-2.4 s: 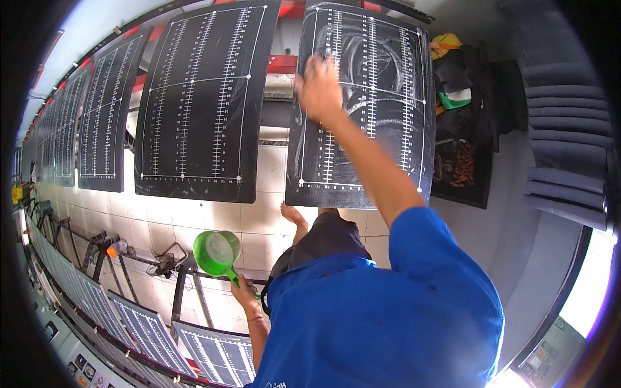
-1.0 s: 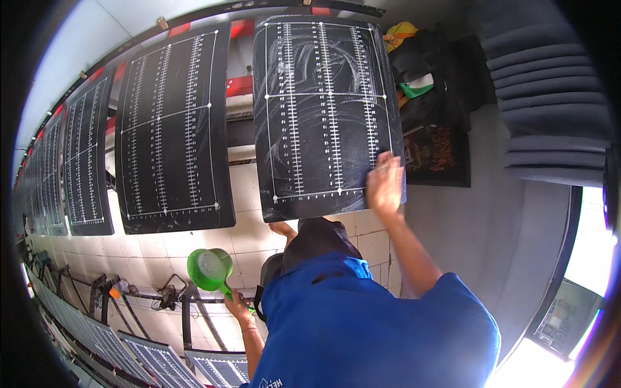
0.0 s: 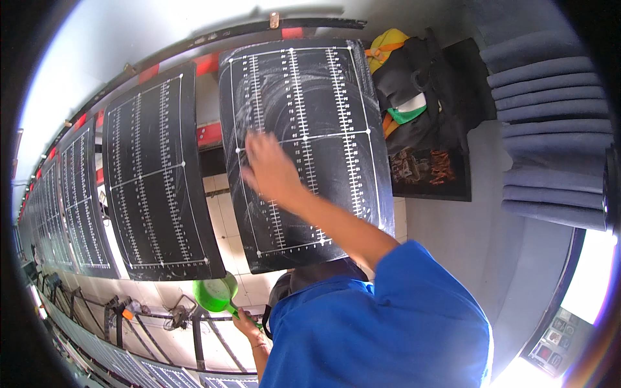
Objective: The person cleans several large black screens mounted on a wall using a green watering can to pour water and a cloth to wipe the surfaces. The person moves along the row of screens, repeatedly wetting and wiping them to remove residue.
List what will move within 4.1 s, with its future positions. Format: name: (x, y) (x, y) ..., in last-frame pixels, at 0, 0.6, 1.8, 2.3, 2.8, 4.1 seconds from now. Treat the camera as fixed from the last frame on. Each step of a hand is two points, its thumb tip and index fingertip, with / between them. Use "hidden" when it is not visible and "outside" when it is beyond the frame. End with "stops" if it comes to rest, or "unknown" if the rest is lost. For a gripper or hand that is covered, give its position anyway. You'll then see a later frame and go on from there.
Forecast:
left hand: (238, 307)/(242, 309) (241, 311)/(242, 313) (247, 318)/(249, 319) (248, 314)/(250, 315) (243, 308)/(246, 311) (244, 316)/(245, 316)
right hand: (244, 174)/(251, 140) (238, 100)/(249, 74) (264, 133)/(256, 113) (283, 113)/(287, 88) (318, 97)/(329, 74) (346, 51)/(365, 41)

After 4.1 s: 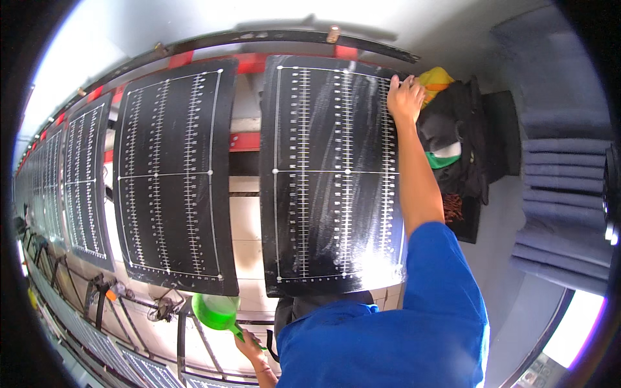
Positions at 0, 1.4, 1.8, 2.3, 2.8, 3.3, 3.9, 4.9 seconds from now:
green plastic water dipper: (216, 307) (211, 302) (206, 292) (206, 293) (205, 305) (194, 305) (203, 331) (155, 322)
left hand: (244, 330)/(244, 330) (233, 324)/(235, 327) (227, 315)/(230, 317) (225, 312)/(229, 315) (223, 317)/(229, 318) (218, 319)/(224, 321) (226, 344)/(232, 344) (183, 337)/(189, 337)
right hand: (390, 82)/(410, 75) (368, 235)/(386, 220) (298, 280)/(304, 260) (279, 231)/(292, 202) (279, 184)/(291, 154) (282, 105)/(300, 83) (297, 61)/(317, 48) (312, 177)/(308, 160)

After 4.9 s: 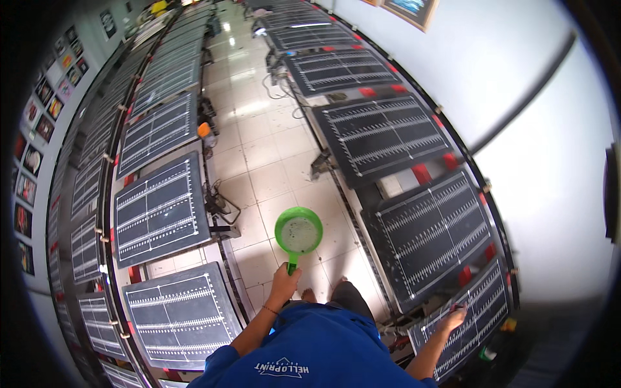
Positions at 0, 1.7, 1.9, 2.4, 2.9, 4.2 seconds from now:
green plastic water dipper: (299, 232) (216, 37) (213, 34) (213, 18) (209, 11) outside
small dark scouring pad: (456, 309) (241, 33) (231, 24) (242, 19) (228, 7) outside
left hand: (300, 269)/(295, 273) (216, 40)/(214, 45) (215, 37)/(213, 41) (214, 20)/(213, 22) (211, 11)/(210, 13) outside/(220, 1)
right hand: (460, 308)/(463, 300) (240, 30)/(238, 33) (230, 21)/(228, 24) (242, 17)/(240, 18) (228, 6)/(227, 8) outside

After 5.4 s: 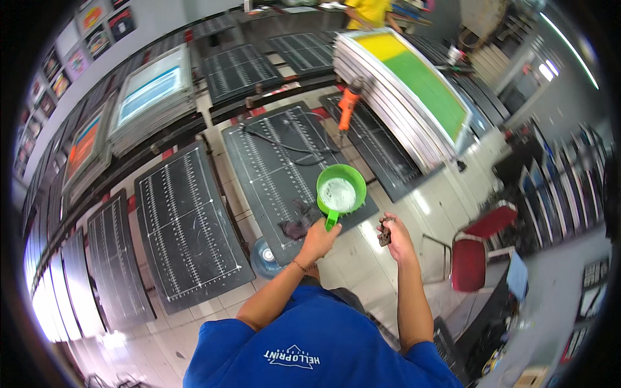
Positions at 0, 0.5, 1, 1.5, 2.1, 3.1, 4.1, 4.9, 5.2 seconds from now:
left hand: (339, 227)/(330, 232) (307, 231)/(304, 235) unknown
right hand: (384, 224)/(384, 215) (373, 204)/(369, 201) (301, 236)/(292, 229) (308, 202)/(309, 191) (232, 214)/(238, 218) (113, 277)/(117, 276) (88, 361)/(90, 360) unknown

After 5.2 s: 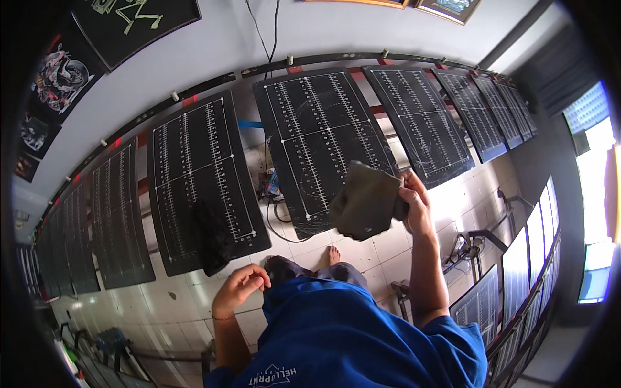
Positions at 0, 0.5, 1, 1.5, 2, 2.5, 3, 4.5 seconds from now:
grey wiping cloth: (367, 201) (370, 172) (327, 205) (294, 169) (352, 105) (352, 129) (264, 83) (261, 132)
left hand: (263, 280)/(267, 282) (279, 326)/(282, 326) (261, 314)/(266, 316) (263, 292)/(267, 295) (304, 331)/(307, 335) (302, 339)/(307, 341) (314, 335)/(319, 336) (312, 315)/(317, 316)
right hand: (400, 189)/(396, 186) (366, 183)/(374, 158) (336, 223)/(330, 206) (291, 193)/(284, 177) (341, 114)/(348, 99) (352, 146)/(346, 129) (254, 97)/(251, 84) (266, 150)/(255, 140)

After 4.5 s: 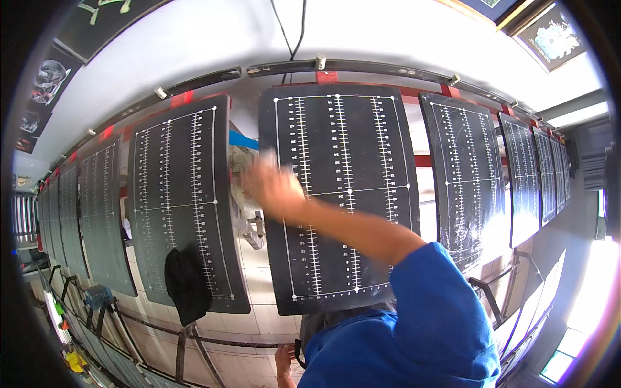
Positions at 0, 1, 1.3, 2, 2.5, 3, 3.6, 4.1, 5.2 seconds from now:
grey wiping cloth: (258, 169) (412, 232) (388, 107) (393, 257) (374, 251) (312, 272) (296, 210) (389, 92) (474, 205)
black cloth: (187, 285) (187, 285) (187, 285) (187, 285) (187, 285) (187, 285) (195, 311) (326, 369) (342, 332)
left hand: (285, 346)/(290, 347) outside outside (252, 369)/(252, 370) (198, 341)/(202, 344) (182, 280)/(165, 272) (193, 320)/(184, 319) (328, 375)/(329, 376) (344, 339)/(339, 339)
right hand: (260, 195)/(248, 180) (412, 245)/(415, 229) (371, 117)/(374, 101) (388, 276)/(388, 260) (361, 275)/(360, 260) (323, 300)/(314, 287) (313, 235)/(309, 217) (357, 97)/(362, 82) (491, 197)/(494, 183)

